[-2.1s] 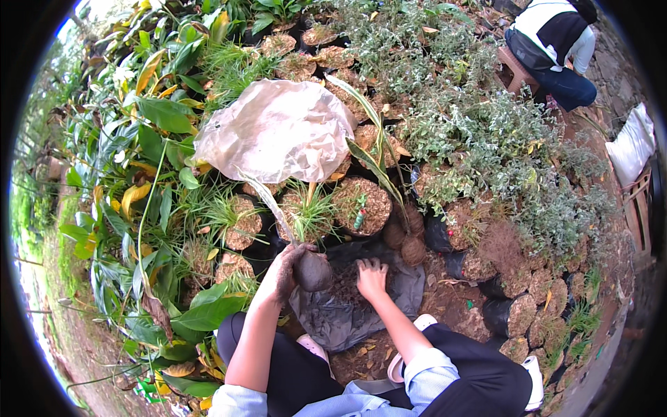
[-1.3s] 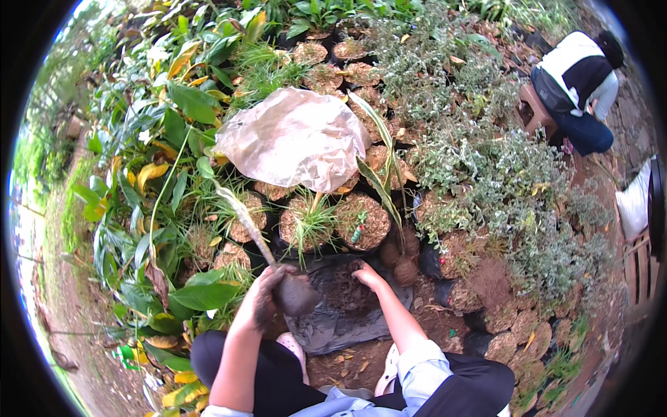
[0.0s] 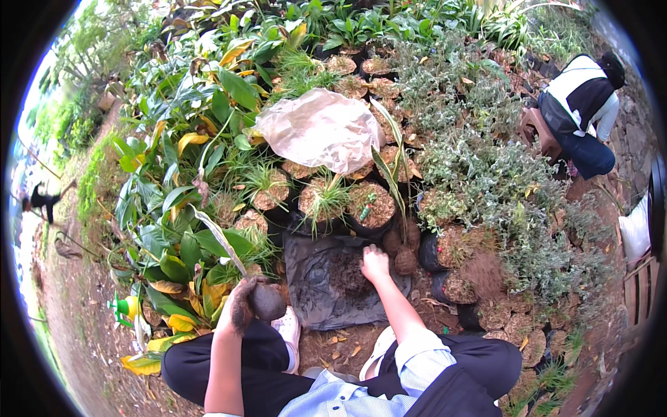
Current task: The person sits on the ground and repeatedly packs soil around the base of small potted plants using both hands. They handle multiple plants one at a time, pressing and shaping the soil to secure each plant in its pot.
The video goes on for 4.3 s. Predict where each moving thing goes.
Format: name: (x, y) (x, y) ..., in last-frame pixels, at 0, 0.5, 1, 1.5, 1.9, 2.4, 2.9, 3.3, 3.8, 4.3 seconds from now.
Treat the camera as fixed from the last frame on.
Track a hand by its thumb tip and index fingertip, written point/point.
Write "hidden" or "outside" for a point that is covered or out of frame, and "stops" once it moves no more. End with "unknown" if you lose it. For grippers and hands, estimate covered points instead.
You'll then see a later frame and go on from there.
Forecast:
snake plant with round soil ball: (267, 301) (282, 290) (278, 292) (279, 306) (282, 290) (302, 272) (291, 284) (293, 284) (302, 282) (301, 281)
clump of dark wet soil: hidden hidden (352, 278) (363, 271) (379, 260) (383, 271) (373, 273) stops
left hand: (252, 279)/(261, 278) (269, 271)/(277, 269) (264, 272)/(274, 271) (264, 287)/(274, 281) (272, 265)/(287, 263) (294, 248)/(305, 248) (281, 259)/(292, 260) (285, 260)/(294, 261) (295, 259)/(303, 259) (294, 258)/(302, 259)
right hand: (361, 262)/(367, 254) (330, 292)/(327, 268) (340, 278)/(340, 274) (362, 258)/(357, 258) (399, 250)/(384, 248) (396, 260)/(391, 253) (395, 259)/(382, 256) (376, 262)/(376, 250) (393, 257)/(383, 279) (383, 256)/(375, 249)

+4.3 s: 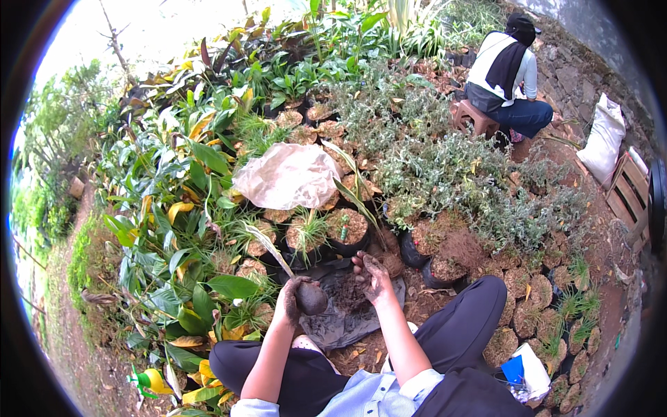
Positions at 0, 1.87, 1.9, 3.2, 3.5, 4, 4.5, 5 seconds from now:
snake plant with round soil ball: (310, 297) (317, 296) (317, 294) stops
clump of dark wet soil: (366, 275) (367, 271) (367, 269) (364, 259) (362, 263) (357, 259) (353, 265) (353, 265)
left hand: (298, 279)/(305, 279) (306, 276)/(314, 275) (306, 275)/(314, 275) (310, 268)/(317, 268) (308, 269)/(316, 269) stops

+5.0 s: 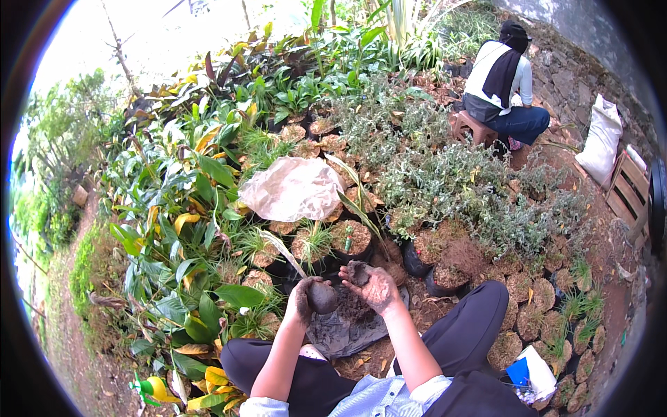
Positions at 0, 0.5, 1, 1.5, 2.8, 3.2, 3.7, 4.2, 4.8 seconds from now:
clump of dark wet soil: (357, 273) (358, 275) (359, 280) (354, 281) (369, 269) (364, 268) (363, 264) (370, 263) (382, 265)
right hand: (366, 267)/(352, 262) (366, 268)/(355, 261) (361, 274)/(354, 268) (359, 274)/(351, 266) (364, 270)/(360, 267) (367, 268)/(359, 261) (363, 269)/(357, 260) (363, 270)/(360, 262) (379, 263)/(375, 258)

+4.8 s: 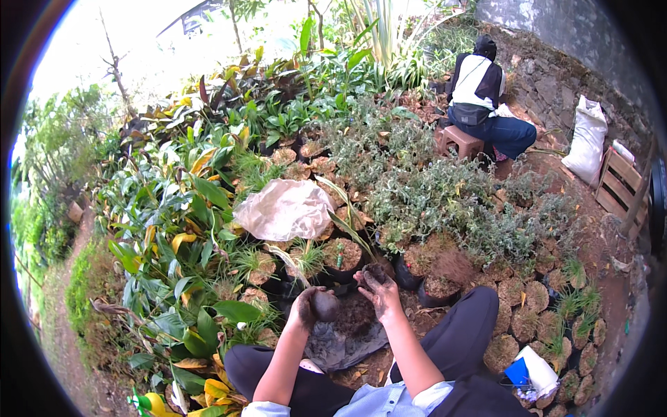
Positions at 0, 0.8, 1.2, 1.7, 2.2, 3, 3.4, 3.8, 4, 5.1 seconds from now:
clump of dark wet soil: (372, 276) (357, 284) (354, 286) (351, 281) (358, 289) (356, 287) (349, 289) (349, 289) (354, 295) (344, 289)
right hand: (369, 275)/(366, 271) (356, 282)/(351, 276) (353, 285)/(349, 275) (353, 282)/(349, 275) (349, 286)/(348, 282) (352, 282)/(346, 277) (356, 281)/(344, 277) (357, 278)/(345, 278) (362, 278)/(349, 281) (347, 291)/(338, 282)

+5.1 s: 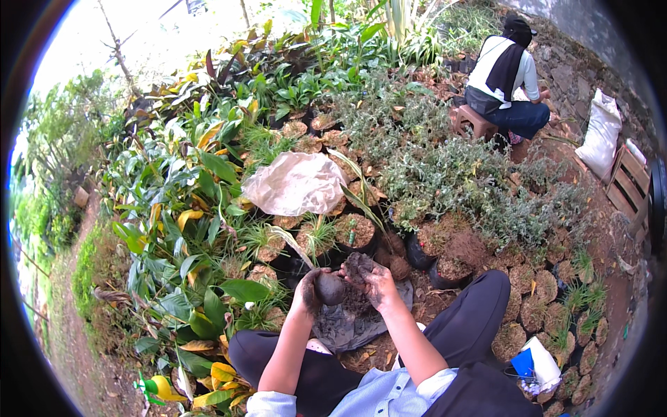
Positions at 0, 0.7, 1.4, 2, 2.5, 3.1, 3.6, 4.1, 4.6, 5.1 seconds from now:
snake plant with round soil ball: (329, 288) (326, 283) (325, 290) (323, 281) (318, 281) (318, 282) (319, 283) (320, 266) (321, 281) (320, 280)
clump of dark wet soil: (359, 268) (372, 264) (371, 266) (344, 255) (325, 259) hidden hidden hidden hidden hidden
left hand: (321, 270)/(330, 269) (306, 263)/(322, 264) (309, 262)/(313, 272) (308, 257)/(322, 263) (305, 262)/(318, 258) (303, 269)/(313, 265) (306, 268)/(305, 268) (296, 254)/(316, 245) (309, 261)/(314, 263) (310, 259)/(310, 261)
right hand: (362, 270)/(352, 260) (376, 256)/(370, 252) (376, 258)/(370, 255) (350, 253)/(341, 240) (328, 279)/(320, 257) (314, 286)/(309, 269) (312, 287)/(307, 278) (328, 260)/(323, 251) (311, 285)/(307, 279) (310, 289)/(306, 278)

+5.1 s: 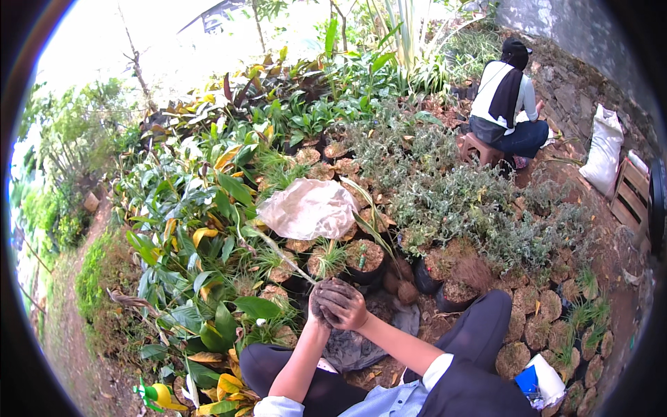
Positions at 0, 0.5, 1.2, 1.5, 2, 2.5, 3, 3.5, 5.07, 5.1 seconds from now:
snake plant with round soil ball: (331, 299) (335, 290) (342, 297) (346, 299) (352, 297) (356, 299) (349, 300) (347, 298) (355, 307) (353, 305)
left hand: (322, 281)/(322, 282) (316, 275)/(337, 269) (318, 280)/(341, 279) (325, 283)/(347, 282) (330, 284)/(343, 281) (345, 291)/(356, 284) (328, 285)/(346, 282) (323, 282)/(346, 276) (340, 286)/(355, 284) (337, 285)/(352, 283)
right hand: (323, 307)/(319, 296) (348, 296)/(348, 272) (352, 269)/(361, 246) (349, 280)/(346, 258) (370, 271)/(354, 268) (366, 281)/(373, 263) (370, 256)/(375, 248) (366, 266)/(358, 259) (351, 269)/(360, 245) (353, 272)/(361, 245)

